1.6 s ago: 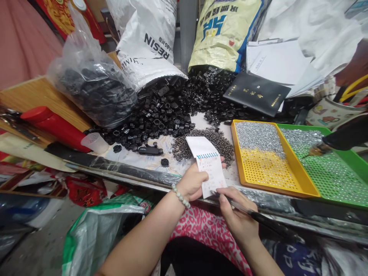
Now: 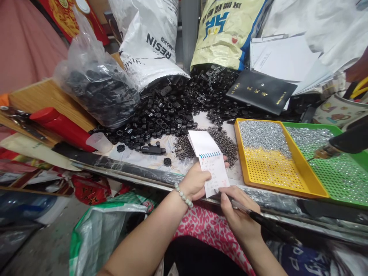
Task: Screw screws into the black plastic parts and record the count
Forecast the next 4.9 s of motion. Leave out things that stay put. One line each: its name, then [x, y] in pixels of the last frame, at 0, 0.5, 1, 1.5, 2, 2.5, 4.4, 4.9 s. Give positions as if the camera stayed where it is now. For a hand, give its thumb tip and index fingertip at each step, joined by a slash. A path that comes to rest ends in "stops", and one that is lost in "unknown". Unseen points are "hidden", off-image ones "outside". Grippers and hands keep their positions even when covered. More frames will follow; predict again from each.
long black pen: [259, 218] [259, 217] [267, 219] [262, 216] [265, 218] [264, 218] hidden [273, 241]
right hand: [225, 195]/[220, 193] [224, 195]/[218, 194] [229, 195]/[224, 193] [227, 194]/[223, 193] [228, 194]/[224, 192] [229, 194]/[224, 194] outside [236, 208]/[235, 197]

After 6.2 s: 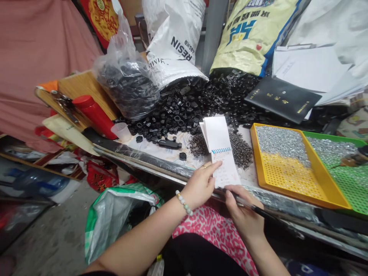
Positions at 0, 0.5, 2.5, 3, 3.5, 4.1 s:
long black pen: [262, 212] [260, 211] hidden hidden hidden [358, 177]

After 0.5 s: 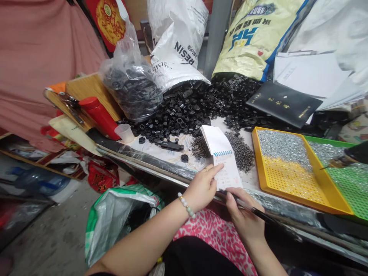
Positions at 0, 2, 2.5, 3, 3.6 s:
long black pen: [262, 215] hidden hidden hidden [360, 182]

